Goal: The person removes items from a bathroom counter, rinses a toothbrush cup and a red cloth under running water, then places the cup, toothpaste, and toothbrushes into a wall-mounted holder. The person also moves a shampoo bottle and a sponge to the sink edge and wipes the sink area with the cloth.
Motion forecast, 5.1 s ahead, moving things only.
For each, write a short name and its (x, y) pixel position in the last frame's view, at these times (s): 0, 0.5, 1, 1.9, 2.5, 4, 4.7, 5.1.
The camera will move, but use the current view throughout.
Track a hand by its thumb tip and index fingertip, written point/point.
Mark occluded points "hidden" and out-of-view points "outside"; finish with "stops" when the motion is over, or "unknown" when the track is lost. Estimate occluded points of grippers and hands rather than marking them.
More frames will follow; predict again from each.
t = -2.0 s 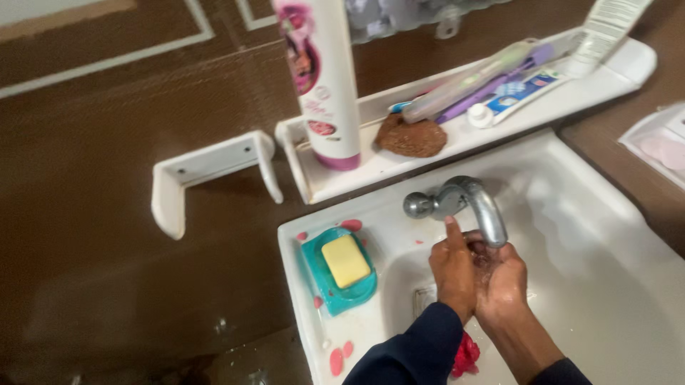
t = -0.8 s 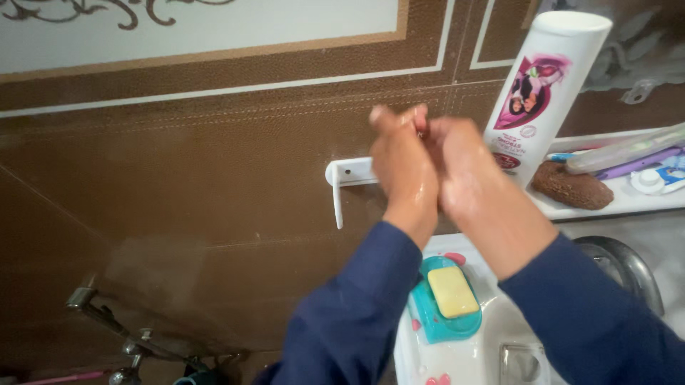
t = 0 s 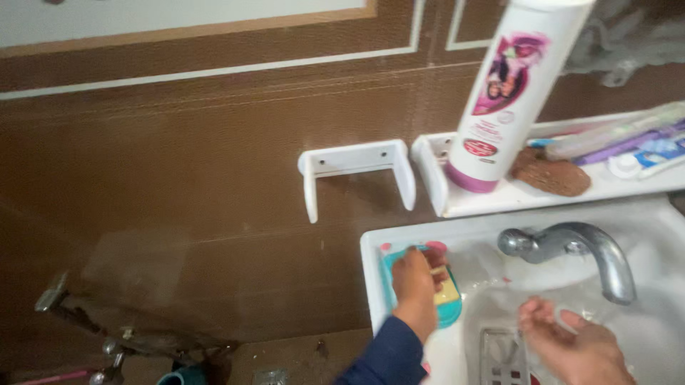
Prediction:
white toothbrush holder tray with holes: (501, 356) (501, 356) (501, 356) (501, 356) (501, 356) (503, 354) (491, 338) (494, 337)
left hand: (415, 249)/(436, 254) (581, 284)/(591, 288) (558, 270)/(603, 299) (537, 283)/(590, 295) (419, 242)/(481, 245) (504, 377)/(492, 350) (530, 381)/(511, 355) outside/(503, 350)
right hand: (569, 313)/(554, 302) (601, 304)/(580, 298) (613, 309)/(590, 296) (591, 310)/(579, 311) (495, 247)/(487, 254) (521, 374)/(548, 362) (515, 344)/(506, 351) (514, 358)/(501, 338)

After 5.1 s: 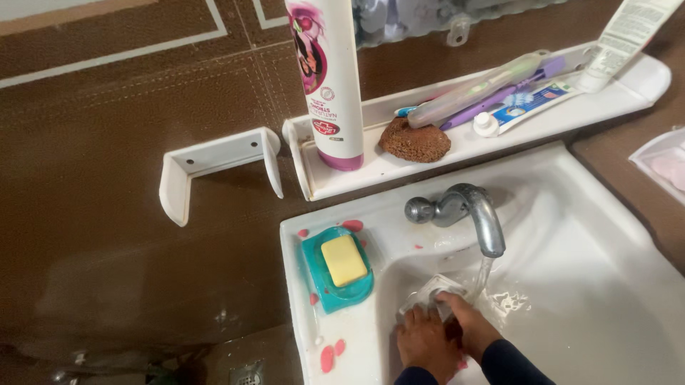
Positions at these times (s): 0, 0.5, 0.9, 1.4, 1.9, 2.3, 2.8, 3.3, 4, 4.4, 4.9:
white plastic toothbrush cup: hidden (482, 309) (484, 283) (497, 292) (476, 285) (485, 295) (487, 287) (526, 283) (488, 298) (506, 299) (480, 306)
white toothbrush holder tray with holes: (435, 296) (444, 292) (431, 289) (437, 300) (444, 296) (449, 294) (455, 291) hidden hidden hidden hidden
left hand: (451, 343)/(430, 309) (450, 306)/(444, 297) (435, 282)/(417, 288) (458, 296)/(443, 297) (450, 286)/(481, 289) (447, 291)/(424, 288) (465, 297)/(443, 281) (488, 304)/(476, 289) (472, 272)/(472, 284) (464, 273)/(474, 287) (447, 283)/(410, 272)
right hand: (442, 315)/(432, 298) (499, 291)/(464, 298) (506, 280)/(466, 278) (473, 298)/(514, 286) (459, 297)/(499, 271) (508, 282)/(478, 294) (513, 271)/(492, 285) (509, 275)/(549, 261) (512, 291)/(488, 297) (513, 284)/(527, 302) (484, 288)/(507, 292)

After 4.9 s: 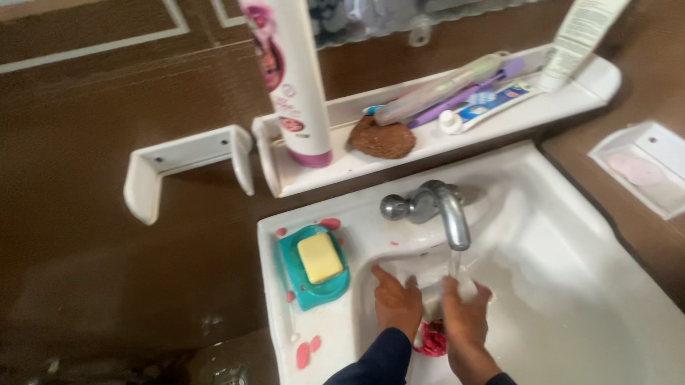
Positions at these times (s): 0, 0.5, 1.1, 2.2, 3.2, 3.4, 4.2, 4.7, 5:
white plastic toothbrush cup: (445, 296) (438, 298) (430, 299) (437, 334) (426, 315) (428, 308) (405, 315) (414, 313) (399, 303)
white toothbrush holder tray with holes: hidden (402, 287) (409, 295) (418, 304) (438, 352) (442, 348) (430, 332) (434, 318) (407, 287)
left hand: (415, 276)/(380, 268) (411, 291)/(395, 262) (456, 309)/(426, 286) (422, 316)/(416, 298) (457, 333)/(411, 290) (461, 327)/(418, 286) (387, 292)/(382, 299) (403, 306)/(399, 298) (383, 294)/(386, 293)
right hand: (447, 278)/(470, 283) (431, 295)/(411, 310) (442, 299)/(419, 309) (445, 314)/(424, 309) (470, 306)/(444, 297) (463, 301)/(436, 289) (427, 274)/(409, 295) (426, 282)/(414, 292) (428, 296)/(419, 300)

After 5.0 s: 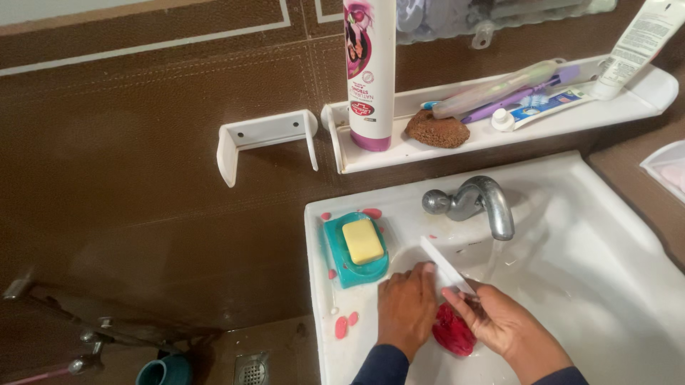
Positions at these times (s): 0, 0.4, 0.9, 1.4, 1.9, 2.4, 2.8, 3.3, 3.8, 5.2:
white plastic toothbrush cup: (439, 284) (429, 267) (398, 268) (352, 261) (330, 251) (407, 255) (471, 270) (480, 270) (488, 276) (493, 279)
white toothbrush holder tray with holes: (447, 271) (418, 261) (391, 249) (341, 240) (322, 245) (394, 259) (458, 276) (469, 277) (477, 286) (482, 288)
left hand: (427, 269)/(428, 272) (373, 251)/(397, 240) (337, 234)/(371, 226) (283, 229)/(307, 226) (275, 221)/(286, 211) (361, 240)/(361, 233) (430, 260)/(426, 254) (444, 263)/(440, 259) (455, 269)/(449, 272) (460, 276)/(454, 276)
right hand: (466, 284)/(456, 288) (448, 257)/(438, 259) (422, 245)/(416, 252) (371, 233)/(363, 229) (347, 219)/(348, 229) (408, 227)/(411, 230) (480, 240)/(472, 246) (489, 249)/(482, 249) (493, 256)/(488, 254) (501, 256)/(493, 259)

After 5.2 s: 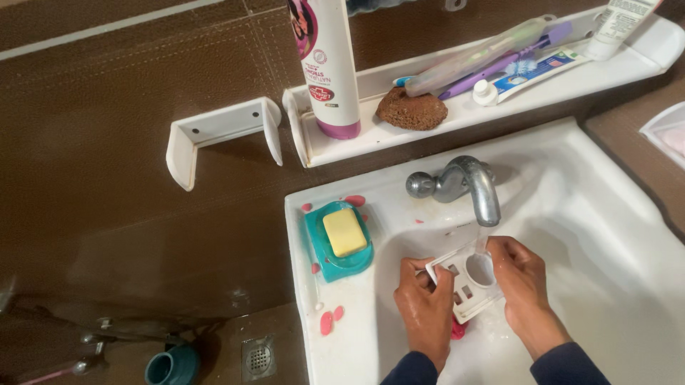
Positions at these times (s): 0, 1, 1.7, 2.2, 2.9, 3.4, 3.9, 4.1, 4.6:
white plastic toothbrush cup: (479, 269) (489, 257) (445, 318) (425, 336) (405, 282) (290, 257) (236, 221) (237, 218) (244, 211)
white toothbrush holder tray with holes: (468, 279) (475, 257) (453, 280) (441, 302) (406, 262) (279, 244) (225, 214) (226, 211) (234, 206)
left hand: (443, 270)/(437, 270) (448, 264)/(433, 242) (438, 262)/(407, 241) (444, 282)/(386, 263) (380, 251)/(365, 229) (227, 247)/(218, 220) (170, 229)/(163, 208) (166, 223)/(167, 205) (185, 213)/(185, 196)
right hand: (489, 242)/(481, 246) (511, 249)/(511, 239) (468, 292)/(458, 296) (447, 312)/(432, 321) (442, 258)/(436, 264) (318, 217)/(328, 216) (253, 183)/(257, 181) (251, 187)/(257, 184) (260, 186)/(267, 182)

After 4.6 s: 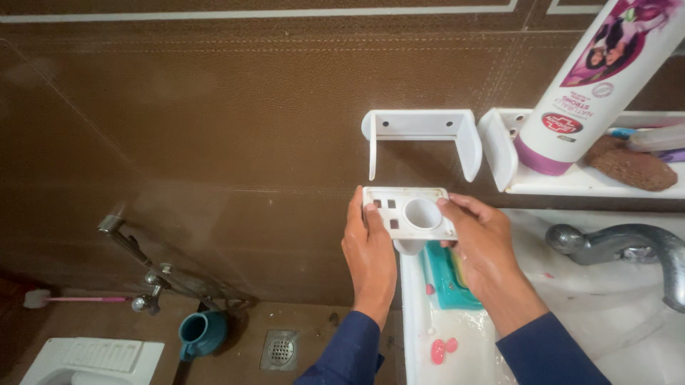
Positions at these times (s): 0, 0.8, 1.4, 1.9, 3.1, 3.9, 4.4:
white plastic toothbrush cup: (418, 221) (435, 215) (437, 214) (440, 215) (431, 170) stops
white toothbrush holder tray with holes: (409, 213) (421, 211) (425, 206) (426, 205) (420, 161) stops
left hand: (370, 206)/(362, 187) (379, 203)/(375, 188) (384, 192)/(380, 191) (381, 193)/(378, 193) (393, 180)/(394, 183) (402, 180)/(414, 184) (402, 180)/(415, 183)
right hand: (441, 200)/(438, 197) (463, 197)/(461, 192) (466, 196)/(462, 195) (468, 195)/(465, 192) (442, 190)/(439, 193) (431, 212)/(443, 196) (431, 211)/(445, 194)

